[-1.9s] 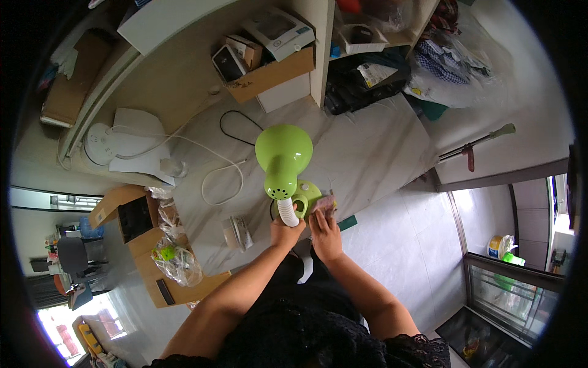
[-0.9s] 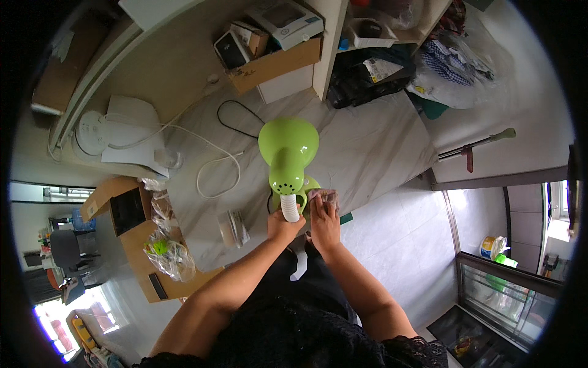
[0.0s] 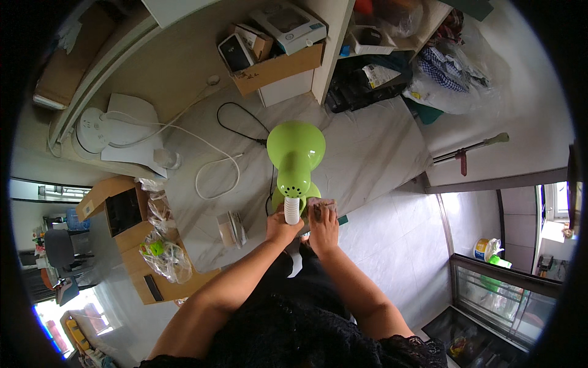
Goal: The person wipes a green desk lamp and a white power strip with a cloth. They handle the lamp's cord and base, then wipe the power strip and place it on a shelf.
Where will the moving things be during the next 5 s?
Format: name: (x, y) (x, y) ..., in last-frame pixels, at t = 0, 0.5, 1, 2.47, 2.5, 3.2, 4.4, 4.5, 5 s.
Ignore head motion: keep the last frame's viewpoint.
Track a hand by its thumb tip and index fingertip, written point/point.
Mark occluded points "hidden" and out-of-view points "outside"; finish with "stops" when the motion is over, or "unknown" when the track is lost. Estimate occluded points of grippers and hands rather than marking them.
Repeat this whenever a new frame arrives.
green desk lamp: (295, 171) (294, 169) (296, 171) (328, 187) (328, 187) (320, 208) (310, 234) (308, 240) (313, 243)
pinkish-brown cloth: (322, 205) (318, 177) (323, 186) (302, 165) (302, 168) (318, 179) (296, 175) (300, 183) (292, 175)
left hand: (299, 218)/(294, 208) (300, 219)/(295, 208) (297, 218)/(293, 208) (284, 187)/(279, 175) (285, 187)/(279, 174) (283, 184)/(282, 172) (274, 199)/(268, 186) (273, 200)/(267, 188) (277, 201)/(270, 187)
right hand: (312, 220)/(311, 203) (312, 194)/(306, 183) (321, 206)/(314, 192) (303, 186)/(301, 171) (305, 188)/(303, 173) (321, 202)/(317, 194) (312, 196)/(300, 192) (316, 199)/(305, 195) (300, 201)/(287, 188)

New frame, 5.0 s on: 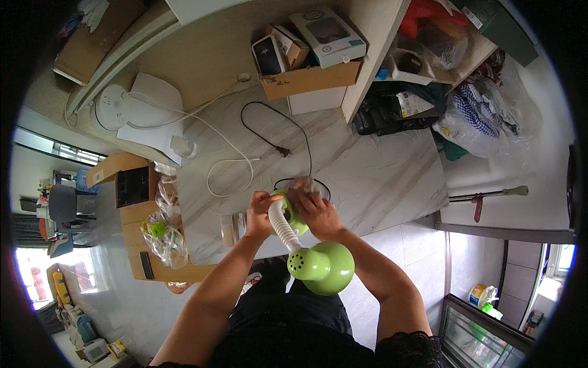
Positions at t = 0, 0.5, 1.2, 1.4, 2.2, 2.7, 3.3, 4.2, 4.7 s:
green desk lamp: (311, 261) (306, 261) (300, 236) (282, 179) (266, 133) (255, 120) (284, 149) (281, 170) (282, 173)
pinkish-brown cloth: (304, 190) (300, 182) (316, 180) (328, 228) (327, 236) (318, 212) (311, 194) (279, 208) (298, 222)
left hand: (284, 213)/(279, 198) (282, 212)/(279, 198) (281, 200)/(275, 190) (262, 192)/(260, 189) (261, 192)/(253, 193) (259, 197)/(251, 192) (281, 211)/(271, 203) (268, 220)/(261, 208) (266, 224)/(260, 211)
right hand: (307, 217)/(297, 202) (294, 203)/(289, 186) (318, 204)/(310, 188) (330, 217)/(323, 207) (338, 236)/(330, 219) (323, 237)/(313, 223) (308, 221)/(304, 201) (279, 222)/(266, 201) (313, 229)/(306, 210)

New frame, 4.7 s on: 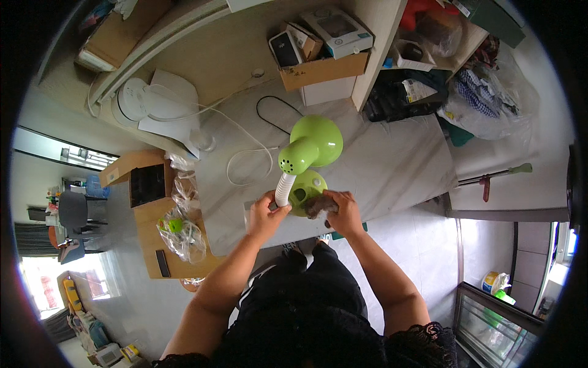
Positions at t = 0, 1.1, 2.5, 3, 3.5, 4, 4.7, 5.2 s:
green desk lamp: (302, 158) (311, 157) (253, 128) (245, 136) (258, 155) (240, 162) (266, 175) (268, 169)
pinkish-brown cloth: (319, 205) (319, 193) (335, 187) (340, 170) (336, 183) (346, 207) (338, 205) (340, 206)
left hand: (288, 207)/(282, 195) (294, 204)/(286, 192) (306, 198)/(302, 193) (300, 204)/(298, 201) (296, 212)/(293, 209) (291, 217)/(287, 215) (297, 235)/(294, 233) (298, 235)/(295, 233)
right hand: (334, 212)/(326, 193) (318, 215)/(313, 197) (326, 208)/(325, 183) (337, 198)/(334, 174) (340, 197)/(337, 173) (353, 213)/(353, 193) (330, 186)/(333, 180) (330, 189)/(336, 181)

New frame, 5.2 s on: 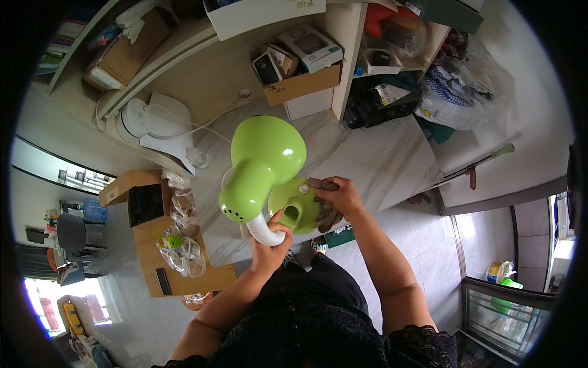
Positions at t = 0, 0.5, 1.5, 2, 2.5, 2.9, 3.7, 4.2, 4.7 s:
green desk lamp: (256, 177) (268, 175) (263, 173) (276, 177) (266, 174) (274, 182) (284, 168) (298, 166) (301, 169)
pinkish-brown cloth: (326, 206) (320, 198) (319, 206) (321, 202) (315, 194) (324, 199) (342, 209) (317, 204) (323, 208)
left hand: (289, 235)/(285, 233) (289, 231)/(285, 231) (285, 233)/(281, 229) (287, 235)/(283, 233) (283, 231)/(281, 229) (285, 228)/(282, 226) (283, 220)/(281, 216) (289, 222)/(281, 206) (291, 222)/(287, 212)
right hand: (314, 191)/(320, 184) (312, 191)/(319, 182) (312, 193)/(317, 186) (310, 196)/(314, 178) (306, 200)/(320, 185) (285, 197)/(289, 193) (292, 215)/(295, 208) (310, 198)/(317, 194) (302, 219)/(292, 209)

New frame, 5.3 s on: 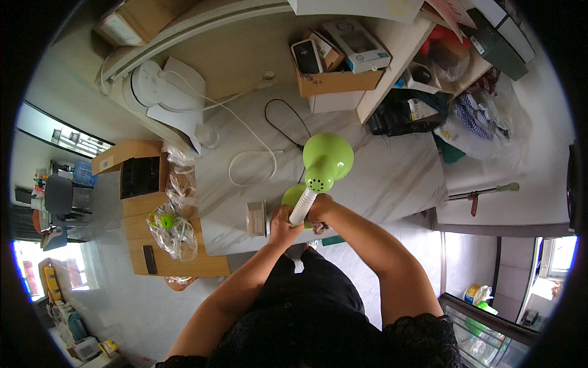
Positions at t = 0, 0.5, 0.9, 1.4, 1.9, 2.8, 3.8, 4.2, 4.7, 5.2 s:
green desk lamp: (322, 172) (309, 175) (319, 170) (318, 165) (311, 167) stops
pinkish-brown cloth: (319, 225) (312, 218) (333, 208) (312, 223) (320, 220) (309, 223) (333, 211) (305, 216) (306, 211) (328, 193)
right hand: (305, 218)/(297, 205) (308, 212)/(308, 200) (295, 229)/(300, 199) (307, 219)/(301, 207) (308, 210)/(304, 207) (306, 220)/(307, 212) (300, 212)/(301, 204) (310, 218)/(303, 211) (308, 220)/(307, 199) (297, 213)/(296, 208)

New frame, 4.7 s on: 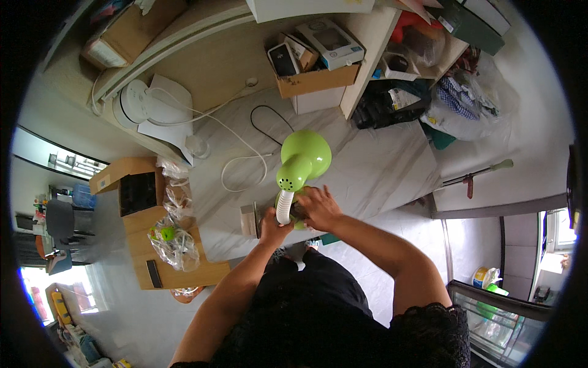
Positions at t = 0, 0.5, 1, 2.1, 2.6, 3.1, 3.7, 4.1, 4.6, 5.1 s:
green desk lamp: (296, 170) (300, 171) (300, 170) (303, 171) (301, 173) (301, 173) (267, 157) (220, 157) (245, 192) (230, 216)
pinkish-brown cloth: (300, 211) (319, 191) (323, 197) (307, 226) (324, 209) (332, 221) (330, 198) (327, 218) (336, 219) (309, 188)
left hand: (292, 221)/(281, 214) (296, 222)/(284, 214) (294, 220)/(282, 213) (293, 222)/(281, 212) (292, 222)/(281, 215) (293, 222)/(281, 215) (296, 219)/(292, 213) (284, 207)/(278, 201) (240, 228)/(252, 198) (242, 235)/(244, 233)
right hand: (302, 219)/(299, 199) (291, 213)/(289, 209) (310, 215)/(298, 210) (297, 216)/(293, 211) (321, 200)/(316, 191) (329, 215)/(324, 205) (334, 199)/(338, 185) (338, 229)/(338, 208) (346, 232)/(359, 200) (324, 195)/(326, 171)

